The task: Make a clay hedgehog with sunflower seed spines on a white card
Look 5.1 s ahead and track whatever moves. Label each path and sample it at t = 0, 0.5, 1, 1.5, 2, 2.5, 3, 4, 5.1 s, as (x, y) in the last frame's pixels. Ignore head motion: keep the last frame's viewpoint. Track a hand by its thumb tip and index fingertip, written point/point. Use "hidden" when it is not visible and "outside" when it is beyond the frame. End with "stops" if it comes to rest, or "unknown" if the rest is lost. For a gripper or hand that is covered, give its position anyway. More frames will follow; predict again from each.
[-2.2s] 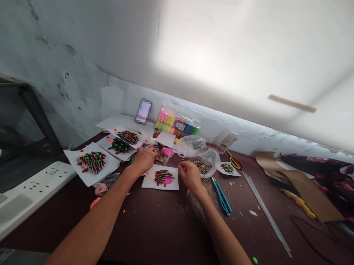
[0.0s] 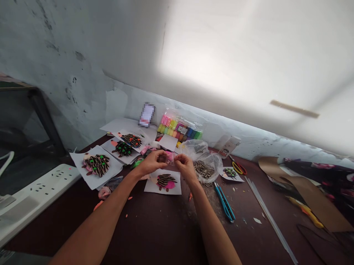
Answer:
left hand: (167, 165)/(169, 159) (168, 162)/(167, 158) (167, 164)/(168, 158) (167, 162)/(167, 156) (158, 166)/(168, 162) (154, 158)/(163, 154) (155, 157)/(162, 151) (163, 163)/(167, 164) (161, 165)/(166, 166)
right hand: (175, 161)/(175, 160) (173, 164)/(167, 163) (173, 166)/(165, 166) (169, 166)/(165, 166) (167, 169)/(164, 171) (176, 159)/(174, 159) (183, 168)/(183, 171) (178, 174)/(179, 175) (177, 185)/(174, 187)

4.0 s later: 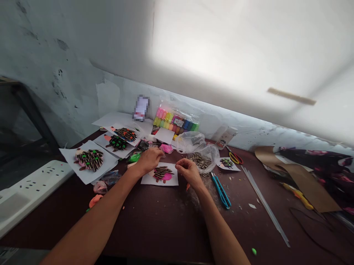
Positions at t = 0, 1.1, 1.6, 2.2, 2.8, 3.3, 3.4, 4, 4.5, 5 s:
striped sunflower seed: hidden hidden hidden hidden hidden hidden hidden hidden (180, 161) (171, 171)
right hand: (175, 166)/(176, 167) (174, 177)/(172, 178) (174, 177)/(171, 179) (174, 178)/(171, 180) (175, 180)/(172, 182) (176, 179)/(173, 181) (178, 178)/(174, 179) (184, 171)/(181, 170) (182, 162)/(178, 161) (174, 171)/(171, 172)

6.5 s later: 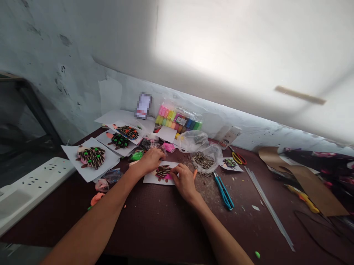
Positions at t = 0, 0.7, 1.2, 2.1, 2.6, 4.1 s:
striped sunflower seed: hidden hidden hidden (184, 160) (175, 172) (172, 173)
right hand: (172, 172)/(169, 174) (175, 171)/(171, 171) (185, 165)/(181, 163) (186, 161)/(183, 162) (178, 173)/(175, 174) (175, 172)/(173, 174)

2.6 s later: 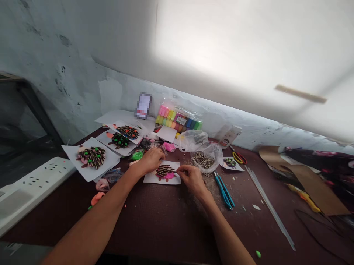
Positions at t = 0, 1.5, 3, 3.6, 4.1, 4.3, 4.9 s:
right hand: (179, 173)/(175, 173) (175, 172)/(173, 174) (196, 165)/(190, 160) (200, 165)/(194, 160) (196, 162)/(193, 162) (196, 162)/(193, 157) (196, 158)/(192, 157)

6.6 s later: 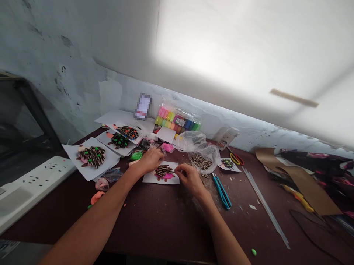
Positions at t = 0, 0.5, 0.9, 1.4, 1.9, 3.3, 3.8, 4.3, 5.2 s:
striped sunflower seed: hidden hidden hidden hidden hidden hidden (183, 164) (175, 173) (173, 173)
right hand: (177, 172)/(174, 173) (174, 173)/(170, 175) (172, 173)/(168, 174) (171, 173)/(167, 174) (169, 172)/(168, 177) (186, 165)/(184, 166) (186, 166)/(183, 165) (177, 174)/(175, 174) (175, 174)/(173, 175)

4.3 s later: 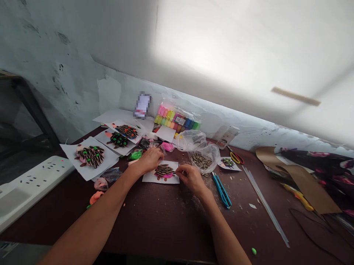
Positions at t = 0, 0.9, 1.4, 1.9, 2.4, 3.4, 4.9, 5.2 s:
striped sunflower seed: hidden hidden hidden hidden hidden hidden (180, 164) (171, 172)
right hand: (177, 173)/(175, 174) (175, 173)/(173, 175) (175, 172)/(173, 176) (176, 174)/(174, 172) (176, 172)/(171, 171) (181, 166)/(178, 166) (182, 166)/(179, 166) (172, 172)/(170, 175)

